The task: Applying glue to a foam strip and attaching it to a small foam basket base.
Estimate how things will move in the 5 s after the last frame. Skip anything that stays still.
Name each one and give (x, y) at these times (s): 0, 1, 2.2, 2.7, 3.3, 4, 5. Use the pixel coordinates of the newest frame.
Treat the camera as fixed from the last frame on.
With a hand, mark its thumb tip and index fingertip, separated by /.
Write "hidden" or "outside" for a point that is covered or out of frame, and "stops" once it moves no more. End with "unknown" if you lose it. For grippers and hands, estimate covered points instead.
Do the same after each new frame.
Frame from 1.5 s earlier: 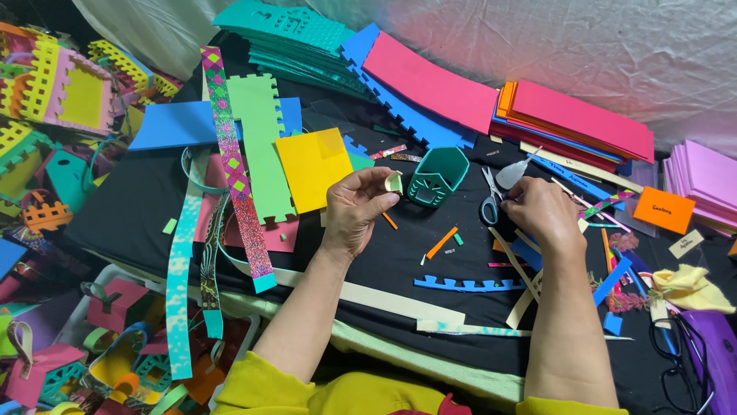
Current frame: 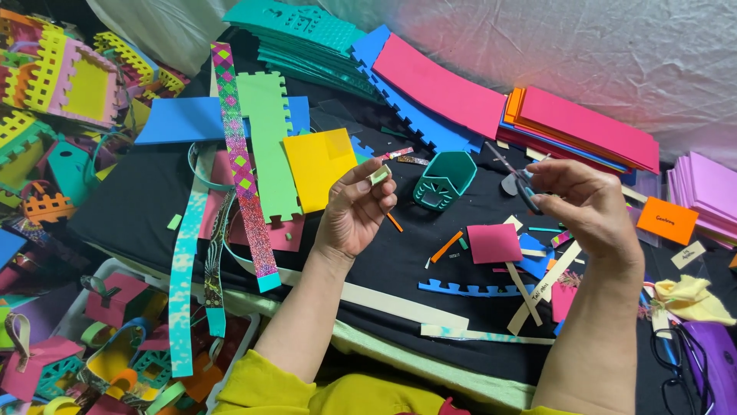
small light green foam piece: (379, 175) (390, 183) (401, 192) (417, 202) (422, 206) (491, 196) (490, 217)
blue-handled scissors: (518, 181) (419, 203) (469, 263) stops
left hand: (370, 180)/(380, 161) (385, 191)/(389, 173) (412, 209)/(405, 180) (419, 216)/(413, 182) (422, 217)/(423, 197) (392, 183)/(387, 171) (386, 173)/(381, 186)
right hand: (533, 200)/(528, 167) (425, 221)/(426, 183) (431, 219)/(420, 204) (415, 219)/(413, 185) (420, 220)/(423, 197) (491, 214)/(495, 195) (399, 248)/(400, 234)

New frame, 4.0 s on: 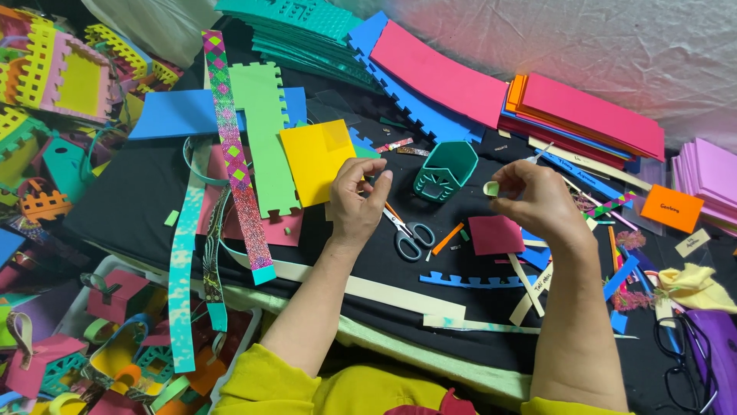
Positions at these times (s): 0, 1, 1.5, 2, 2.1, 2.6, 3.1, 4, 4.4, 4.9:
small light green foam piece: (491, 188) (489, 209) stops
small pink foam square: (495, 235) (495, 235) (504, 240) (519, 230) (541, 220) (554, 228) (569, 236) stops
thin orange foam strip: (389, 210) (393, 209) (441, 229) (441, 229) (441, 229) (441, 229) (441, 229) (441, 229) (429, 220) (518, 190)
left hand: (390, 176)/(384, 164) (383, 165)/(379, 179) (372, 166)/(372, 180) (398, 178)/(391, 180) (395, 179)/(393, 176) (398, 183)/(404, 178) (412, 191)/(422, 184) (406, 191)/(406, 184) (391, 168)/(393, 182) (395, 173)/(397, 190)
right hand: (491, 206)/(495, 187) (398, 242)/(399, 227) (496, 223)/(498, 219) (532, 222)/(521, 215) (560, 211)/(546, 206) (514, 196)/(505, 185) (421, 189)/(419, 176) (484, 182)/(478, 180) (439, 231)/(433, 219) (534, 206)/(517, 193)

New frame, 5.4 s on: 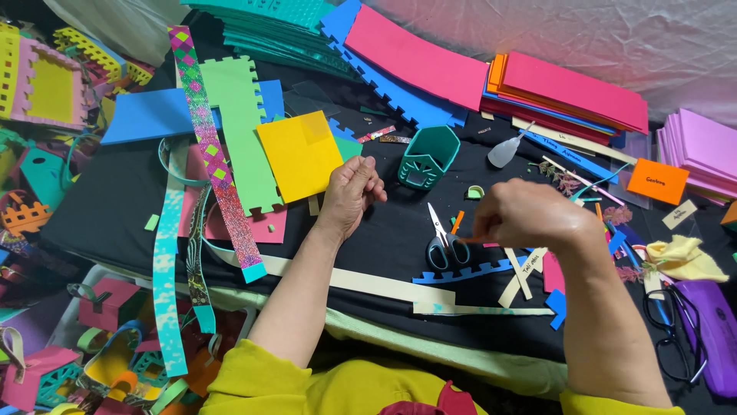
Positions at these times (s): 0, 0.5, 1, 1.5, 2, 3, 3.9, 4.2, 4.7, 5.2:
blue-handled scissors: (443, 239) (467, 270) (458, 258) stops
small pink foam square: (551, 214) (551, 214) (544, 212) (610, 186) hidden hidden (577, 205) stops
thin orange foam strip: (472, 240) (475, 250) (478, 258) stops
thin teal foam strip: hidden hidden hidden (534, 202) (537, 200) (543, 181) (395, 178) (387, 188) (381, 181) (385, 182)
left hand: (371, 156)/(373, 179) (368, 154)/(369, 184) (382, 165)/(386, 165) (379, 167)/(385, 164) (379, 164)/(383, 168) (382, 166)/(384, 168) (401, 185)/(392, 161) (394, 176)/(391, 167) (377, 176)/(384, 164) (383, 180)/(387, 169)
right hand: (489, 237)/(481, 237) (446, 253)/(447, 243) (541, 228)/(538, 174) (592, 196)/(611, 152) (553, 206)/(538, 194) (545, 189)/(544, 184) (406, 181)/(401, 178) (405, 191)/(404, 188) (394, 193)/(389, 184) (389, 192)/(393, 177)

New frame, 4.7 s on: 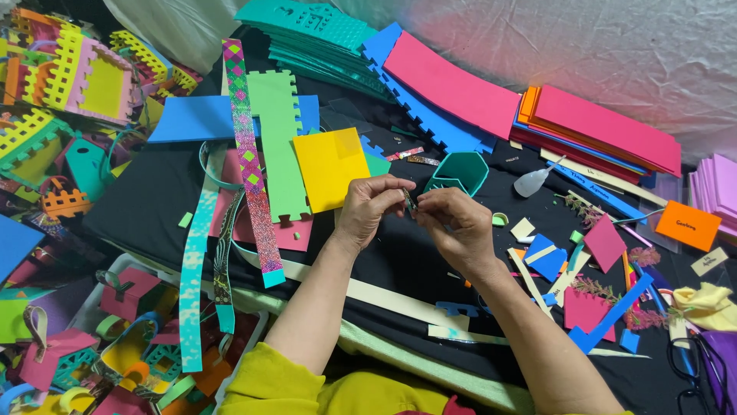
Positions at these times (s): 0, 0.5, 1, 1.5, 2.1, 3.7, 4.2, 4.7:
thin teal foam strip: (410, 201) (414, 203) (415, 199) (413, 203) (423, 219) (484, 242) stops
left hand: (406, 195)/(414, 184) (411, 200)/(416, 189) (419, 206)/(422, 195) (417, 190)/(421, 188) (429, 218)/(433, 226) (425, 204)/(422, 193) (423, 203)/(419, 191) (417, 198)/(415, 190)
right hand: (422, 213)/(418, 205) (417, 212)/(422, 197) (417, 211)/(420, 197) (458, 191)/(465, 176) (430, 206)/(426, 203) unknown

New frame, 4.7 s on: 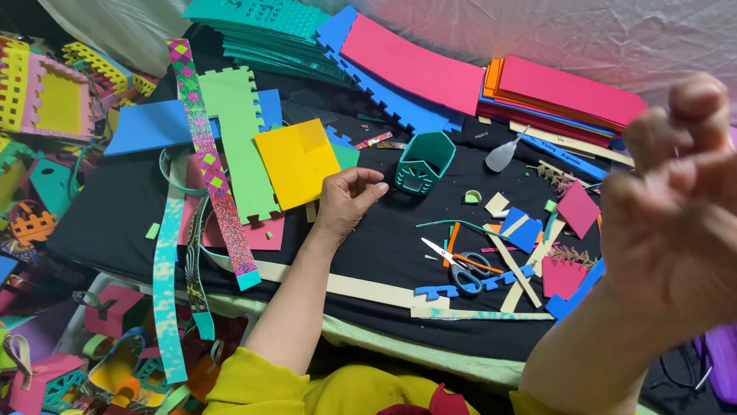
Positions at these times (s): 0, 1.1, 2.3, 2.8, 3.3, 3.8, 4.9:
yellow foam square: (297, 164) (300, 162) (232, 104) (325, 187) (356, 232) (359, 234) (386, 214)
left hand: (386, 184)/(384, 177) (315, 208)/(323, 162) (194, 80)/(189, 63) (321, 203)/(333, 200) (361, 265)/(356, 198) (376, 266)/(364, 179) (407, 212)/(371, 146)
right hand: (696, 212)/outside (351, 261)/(350, 231) (347, 258)/(348, 225) (426, 224)/(414, 214) (427, 199)/(446, 117) (437, 177)/(451, 121) (449, 186)/(444, 118)

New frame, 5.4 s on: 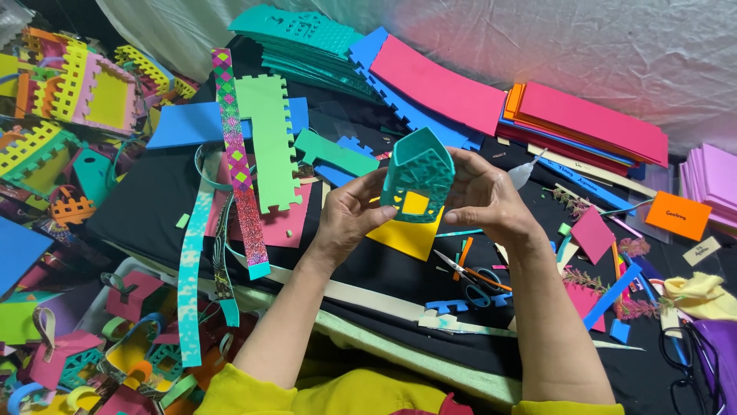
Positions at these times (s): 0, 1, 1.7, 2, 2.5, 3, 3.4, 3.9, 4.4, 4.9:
yellow foam square: (403, 224) (403, 224) (403, 224) (403, 224) (403, 224) (402, 219) (407, 214) (411, 239) stops
teal foam basket body: (418, 175) (420, 166) (416, 186) (419, 187) (421, 194) (464, 161) (459, 166) (451, 178) (426, 192) (422, 192)
left hand: (399, 215)/(392, 170) (398, 202)/(394, 155) (407, 224)/(391, 172) (407, 217)/(399, 166) (405, 227)/(402, 173) (395, 255)/(409, 185) (424, 245)/(394, 170) (385, 203)/(385, 198) (389, 210)/(400, 188) (386, 213)/(398, 191)
right hand: (442, 224)/(437, 149) (428, 208)/(437, 149) (428, 225)/(429, 158) (438, 232)/(438, 156) (434, 226)/(440, 156) (471, 185)/(489, 147) (463, 190)/(485, 153) (460, 200)/(479, 160) (428, 215)/(450, 173) (424, 215)/(443, 177)

